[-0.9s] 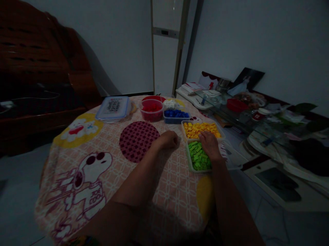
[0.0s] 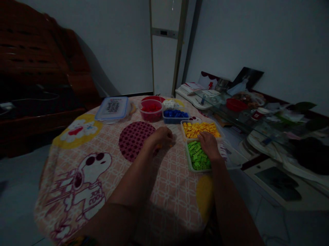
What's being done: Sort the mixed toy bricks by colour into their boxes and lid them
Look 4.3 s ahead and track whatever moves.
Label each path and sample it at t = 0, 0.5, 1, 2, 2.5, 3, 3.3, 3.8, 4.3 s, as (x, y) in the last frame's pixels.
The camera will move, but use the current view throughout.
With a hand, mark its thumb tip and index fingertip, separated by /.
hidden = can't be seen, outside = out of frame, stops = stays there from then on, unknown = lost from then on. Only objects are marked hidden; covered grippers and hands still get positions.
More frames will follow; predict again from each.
clear box of green bricks: (202, 157) (202, 157) (202, 157) (202, 157) (202, 157) (202, 157) (203, 157) (193, 164) (193, 166)
clear box of yellow bricks: (202, 130) (202, 130) (202, 130) (202, 130) (202, 130) (202, 130) (200, 131) (188, 134) (189, 135)
left hand: (171, 142)/(171, 141) (173, 143)/(174, 142) (182, 133)/(185, 127) (160, 147)/(163, 145) (184, 131)/(185, 123) (189, 141)/(190, 137) (187, 141)/(188, 141) (175, 138)/(170, 143) (130, 113)/(124, 108)
right hand: (198, 135)/(197, 135) (198, 136)/(197, 135) (198, 136)/(197, 134) (198, 136)/(197, 135) (198, 136)/(197, 134) (223, 139)/(226, 137) (219, 139)/(222, 136) (212, 141)/(213, 139) (209, 142)/(210, 139)

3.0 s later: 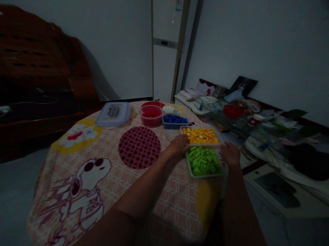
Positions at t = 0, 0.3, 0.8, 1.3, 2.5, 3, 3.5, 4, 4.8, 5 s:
clear box of green bricks: (205, 163) (203, 163) (194, 169) (193, 172) stops
clear box of yellow bricks: (201, 136) (200, 136) (188, 139) stops
large blue-rimmed lid: (113, 113) (113, 113) (113, 113) (113, 113) hidden hidden (105, 97) (192, 150) (195, 166) (195, 166)
left hand: (188, 146)/(190, 143) (187, 147)/(187, 146) (175, 144)/(170, 148) (131, 118)/(125, 113) unknown
right hand: (222, 144)/(224, 142) (218, 145)/(221, 141) (211, 146)/(212, 144) (208, 147)/(209, 144) (208, 149)/(206, 146) (208, 149)/(206, 146) (210, 154)/(211, 146) (237, 157)/(224, 155) (226, 176)/(224, 170) (225, 175)/(224, 167)

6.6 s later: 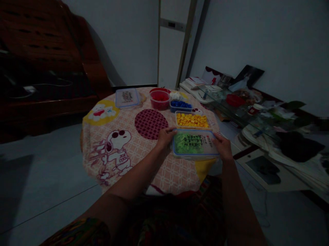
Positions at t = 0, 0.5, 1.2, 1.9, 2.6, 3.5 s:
left hand: (178, 131)/(177, 128) (177, 133)/(181, 129) (196, 136)/(191, 131) (195, 137)/(191, 131) (181, 137)/(181, 128) (194, 135)/(194, 130)
right hand: (212, 139)/(212, 133) (212, 138)/(210, 133) (194, 158)/(196, 140) (195, 158)/(196, 142) (209, 142)/(211, 134) (193, 155)/(195, 143)

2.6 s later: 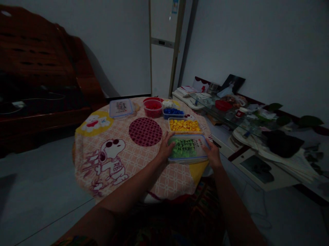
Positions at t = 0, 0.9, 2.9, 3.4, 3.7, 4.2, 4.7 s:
clear box of green bricks: (188, 150) (187, 150) (180, 161) stops
large blue-rimmed lid: (188, 147) (188, 147) (181, 158) stops
medium blue-rimmed lid: (121, 107) (121, 107) (119, 107) (131, 104) (139, 101) (153, 98) (187, 124)
left hand: (174, 142)/(174, 134) (187, 139)/(187, 135) (113, 111)/(111, 112) unknown
right hand: (202, 145)/(204, 137) (188, 159)/(188, 147) (192, 159)/(190, 155) (192, 159)/(190, 153) (191, 158)/(191, 150) (191, 156)/(192, 150) (208, 131)/(207, 128)

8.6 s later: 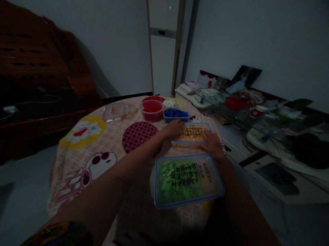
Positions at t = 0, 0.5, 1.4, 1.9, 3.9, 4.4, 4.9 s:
clear box of yellow bricks: (192, 135) (192, 135) (192, 136) (192, 136) (197, 143) stops
medium blue-rimmed lid: (192, 133) (192, 134) (192, 133) (192, 133) (197, 141) stops
small pink-rimmed lid: (115, 111) (115, 111) (115, 111) (115, 111) hidden (138, 94) (201, 126)
left hand: (182, 131)/(186, 127) (195, 133)/(191, 127) (179, 129)/(179, 122) (179, 129)/(180, 122) unknown
right hand: (198, 144)/(200, 132) (197, 144)/(198, 133) (208, 134)/(208, 128) (208, 135)/(208, 128) (218, 138)/(218, 138) (222, 134)/(222, 133) (221, 131)/(221, 126)

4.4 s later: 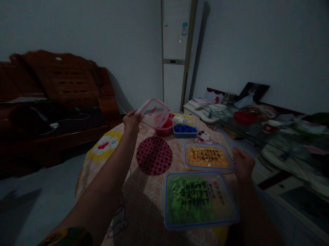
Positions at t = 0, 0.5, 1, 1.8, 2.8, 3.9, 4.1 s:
clear box of blue bricks: (185, 131) (185, 131) (191, 133) (197, 137) (202, 137) stops
small pink-rimmed lid: (153, 113) (211, 142) (221, 141) (215, 133) (202, 133) stops
left hand: (141, 115)/(137, 112) (198, 132)/(198, 128) unknown
right hand: (233, 151)/(233, 148) (231, 147)/(231, 142) (236, 149)/(238, 145) (228, 139)/(231, 139) (214, 137)/(215, 137) (214, 136)/(214, 135) (213, 137)/(214, 134)

